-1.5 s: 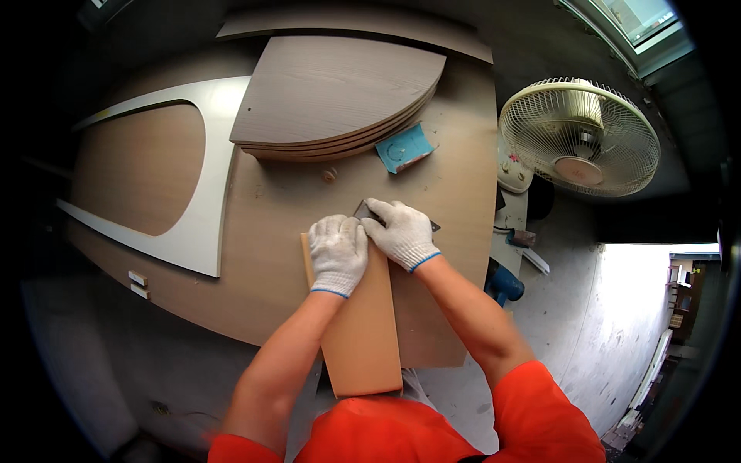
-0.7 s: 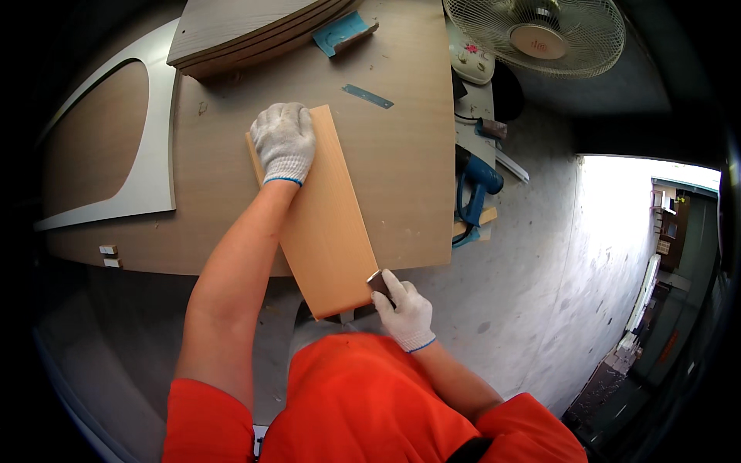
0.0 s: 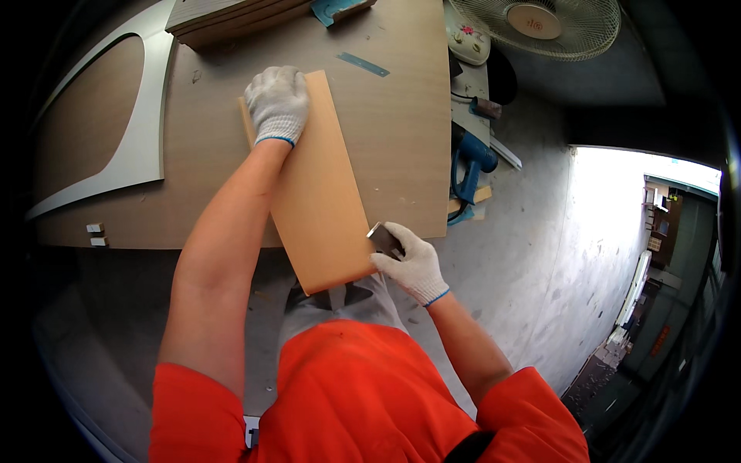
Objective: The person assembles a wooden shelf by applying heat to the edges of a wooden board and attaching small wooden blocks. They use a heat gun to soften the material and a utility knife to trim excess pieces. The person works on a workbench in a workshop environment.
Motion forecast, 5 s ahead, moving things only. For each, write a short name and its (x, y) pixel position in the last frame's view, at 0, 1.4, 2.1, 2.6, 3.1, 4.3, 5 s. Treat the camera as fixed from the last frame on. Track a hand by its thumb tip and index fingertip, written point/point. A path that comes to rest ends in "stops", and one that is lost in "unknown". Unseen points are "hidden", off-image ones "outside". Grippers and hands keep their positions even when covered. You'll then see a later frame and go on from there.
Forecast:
dark metal trimming blade: (384, 241) (389, 250) (408, 242) (405, 242) (404, 243) (404, 244) (391, 212)
left hand: (297, 76)/(293, 73) (315, 133)/(286, 110) (252, 96)/(214, 74) (272, 96)/(252, 81) (270, 98)/(251, 82) (266, 103)/(243, 86) (274, 104)/(246, 83)
right hand: (379, 253)/(387, 226) (370, 257)/(383, 249) (398, 252)/(417, 233) (398, 251)/(413, 230) (398, 250)/(409, 230) (404, 253)/(406, 233) (394, 220)/(392, 203)

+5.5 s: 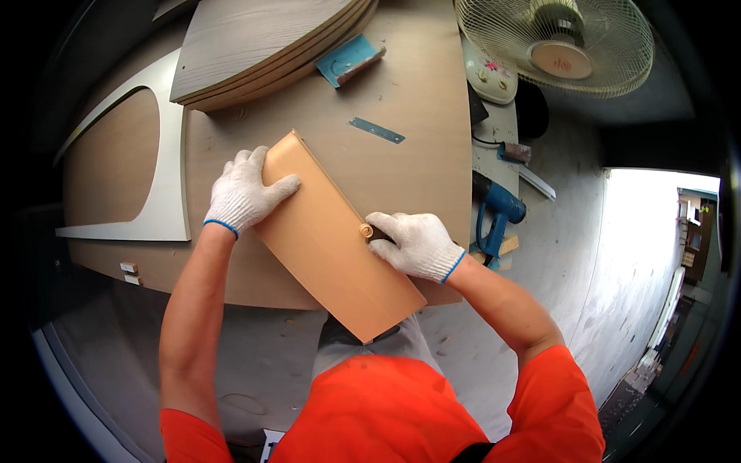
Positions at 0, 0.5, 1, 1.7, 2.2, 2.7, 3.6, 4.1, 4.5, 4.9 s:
orange-tan veneered wooden board: (332, 243) (331, 239) (327, 240) (333, 239) (332, 245) (331, 251) (357, 302) (387, 319) (341, 394) (365, 420)
dark metal trimming blade: (377, 234) (353, 187) (338, 159) (328, 149) (306, 108) (369, 212) (443, 316) (467, 318) (472, 316) (427, 308)
left hand: (295, 183)/(263, 152) (299, 186)/(266, 156) (302, 188)/(270, 158) (335, 174)/(295, 152) (346, 176)/(301, 156) (294, 202)/(255, 183) (325, 253)/(323, 260) (328, 332)/(330, 318) (321, 434)/(328, 403) outside/(338, 428)
right hand: (377, 245)/(374, 223) (346, 198)/(343, 178) (326, 167)/(327, 149) (316, 160)/(316, 140) (300, 122)/(310, 105) (351, 224)/(369, 205) (440, 288)/(431, 278) (458, 313)/(445, 294) (437, 358)/(442, 319) (410, 362)/(386, 307)

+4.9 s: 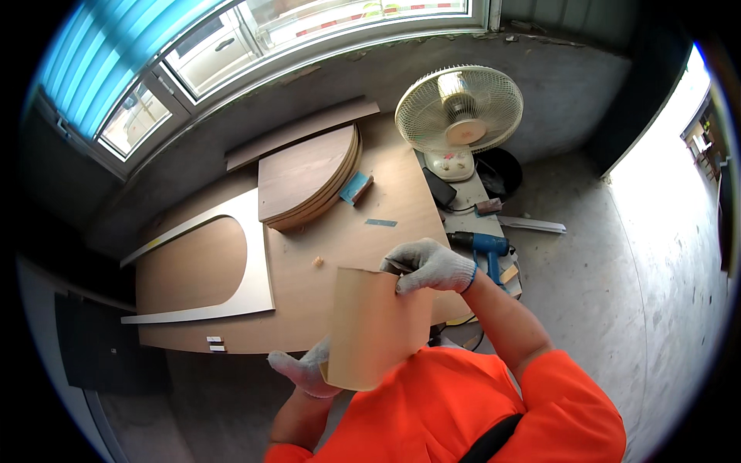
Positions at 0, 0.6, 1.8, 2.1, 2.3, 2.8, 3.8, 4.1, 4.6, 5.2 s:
orange-tan veneered wooden board: (377, 326) (349, 345) (352, 341) (352, 341) (352, 341) (354, 341) (360, 338) stops
dark metal trimming blade: (396, 266) (362, 288) (366, 298) (364, 299) (365, 298) (370, 297) (376, 290) (377, 291) (375, 294) (377, 281)
left hand: (318, 360)/(361, 324) (333, 321)/(337, 292) (344, 324)/(337, 297) (345, 325)/(337, 300) (346, 325)/(339, 300) (351, 323)/(343, 300) (358, 319)/(351, 297) (360, 317)/(352, 296) (358, 312)/(351, 292) (357, 306)/(351, 289)
right hand: (396, 294)/(381, 274) (353, 305)/(355, 279) (355, 314)/(354, 286) (353, 316)/(352, 286) (354, 315)/(354, 287) (359, 316)/(357, 289) (365, 309)/(364, 287) (367, 310)/(370, 293) (369, 316)/(364, 286) (366, 301)/(369, 284)

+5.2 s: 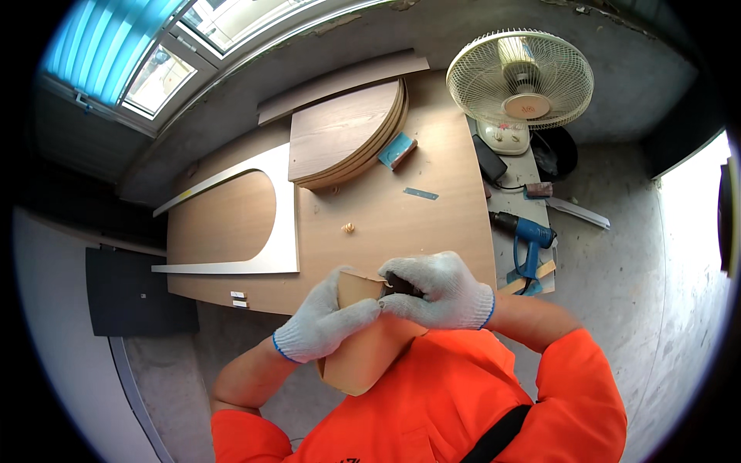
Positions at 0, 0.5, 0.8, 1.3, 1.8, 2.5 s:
left hand: (374, 310)/(372, 284) (375, 305)/(373, 283) (381, 300)/(380, 281) (381, 300)/(382, 281) (380, 300)/(384, 285) (383, 300)/(387, 288)

